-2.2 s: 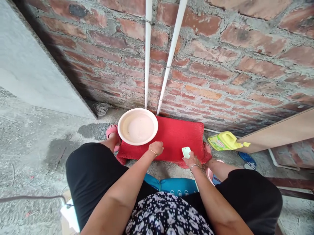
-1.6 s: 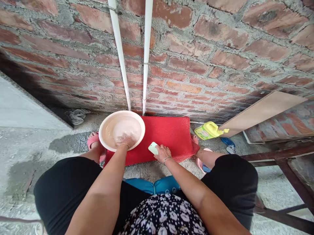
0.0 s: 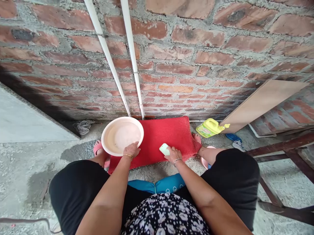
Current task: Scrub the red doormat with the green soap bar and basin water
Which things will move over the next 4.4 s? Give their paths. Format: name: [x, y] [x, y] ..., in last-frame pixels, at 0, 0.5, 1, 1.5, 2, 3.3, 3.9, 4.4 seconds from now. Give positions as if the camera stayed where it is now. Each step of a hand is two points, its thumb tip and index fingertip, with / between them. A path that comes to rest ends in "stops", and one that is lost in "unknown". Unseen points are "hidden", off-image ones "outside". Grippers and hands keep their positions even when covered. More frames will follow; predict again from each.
pale green soap bar: [165, 149] [160, 151] [168, 147] [181, 148] [188, 149] [168, 143] [145, 151] [182, 143]
right hand: [165, 157]/[167, 149] [161, 158]/[162, 150] [167, 154]/[170, 148] [177, 152]/[182, 149] [183, 152]/[190, 150] [167, 150]/[171, 144] [148, 157]/[148, 149] [178, 144]/[181, 144]

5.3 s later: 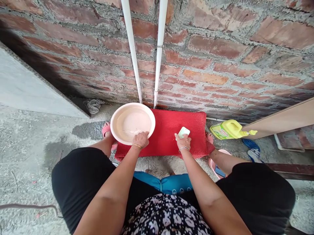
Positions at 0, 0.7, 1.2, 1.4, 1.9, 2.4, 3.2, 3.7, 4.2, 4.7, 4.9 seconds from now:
pale green soap bar: [184, 133] [161, 134] [178, 134] [159, 137] [187, 137] [198, 140] [197, 138] [158, 132] [201, 139] [163, 128] [169, 127]
right hand: [177, 134]/[184, 135] [163, 142]/[163, 137] [174, 140]/[178, 136] [161, 144]/[162, 139] [182, 142]/[187, 140] [191, 143]/[196, 142] [191, 141]/[196, 140] [159, 139]/[160, 134] [193, 140]/[199, 140] [164, 135]/[165, 131] unknown

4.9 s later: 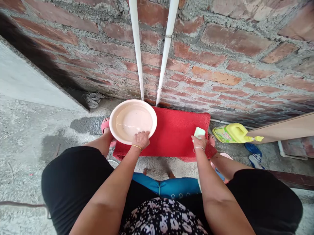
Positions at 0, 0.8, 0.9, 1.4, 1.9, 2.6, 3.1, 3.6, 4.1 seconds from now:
pale green soap bar: [171, 128] [193, 128] [204, 134] [160, 126] [207, 136] [186, 145] [153, 148] [193, 149] [152, 154]
left hand: [146, 137]/[148, 133] [147, 137]/[149, 133] [147, 137]/[149, 133] [147, 137]/[149, 133] [146, 137]/[148, 133] [146, 139]/[147, 135] [148, 137]/[148, 134] [147, 138]/[148, 134] [143, 143]/[143, 138]

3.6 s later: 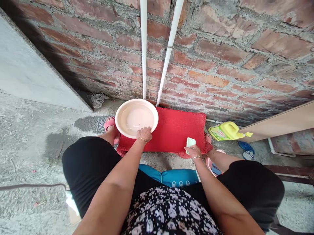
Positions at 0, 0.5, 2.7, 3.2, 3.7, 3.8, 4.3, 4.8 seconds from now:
pale green soap bar: [191, 144] [154, 149] [190, 142] [171, 140] [196, 137] [189, 134] [200, 133] [190, 134]
left hand: [149, 133]/[150, 130] [145, 138]/[145, 134] [153, 144]/[152, 132] [150, 146]/[151, 132] [151, 145]/[151, 132] [150, 145]/[151, 132] [147, 143]/[150, 132] [147, 142]/[147, 132]
right hand: [184, 147]/[188, 148] [157, 157]/[158, 151] [186, 147]/[190, 145] [172, 147]/[174, 143] [192, 141]/[196, 140] [187, 140]/[190, 137] [195, 137]/[199, 137] unknown

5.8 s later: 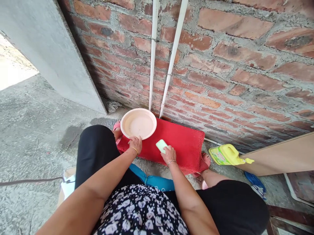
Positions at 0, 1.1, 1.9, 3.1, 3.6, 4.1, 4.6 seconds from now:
pale green soap bar: [162, 146] [185, 145] [168, 144] [192, 150] [192, 146] [162, 141] [167, 140]
right hand: [163, 153]/[165, 149] [174, 149]/[177, 148] [166, 151]/[169, 149] [183, 148]/[186, 149] [186, 147]/[190, 149] [161, 147]/[164, 143] [164, 145]/[167, 143]

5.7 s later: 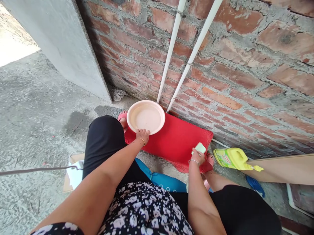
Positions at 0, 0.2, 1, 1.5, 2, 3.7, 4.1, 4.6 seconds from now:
pale green soap bar: [200, 149] [191, 144] [170, 145] [205, 159] [199, 149] hidden [192, 144] [162, 145]
right hand: [193, 148]/[195, 150] [185, 147]/[189, 149] [168, 152]/[171, 150] [198, 155]/[199, 159] [193, 150]/[195, 152] unknown

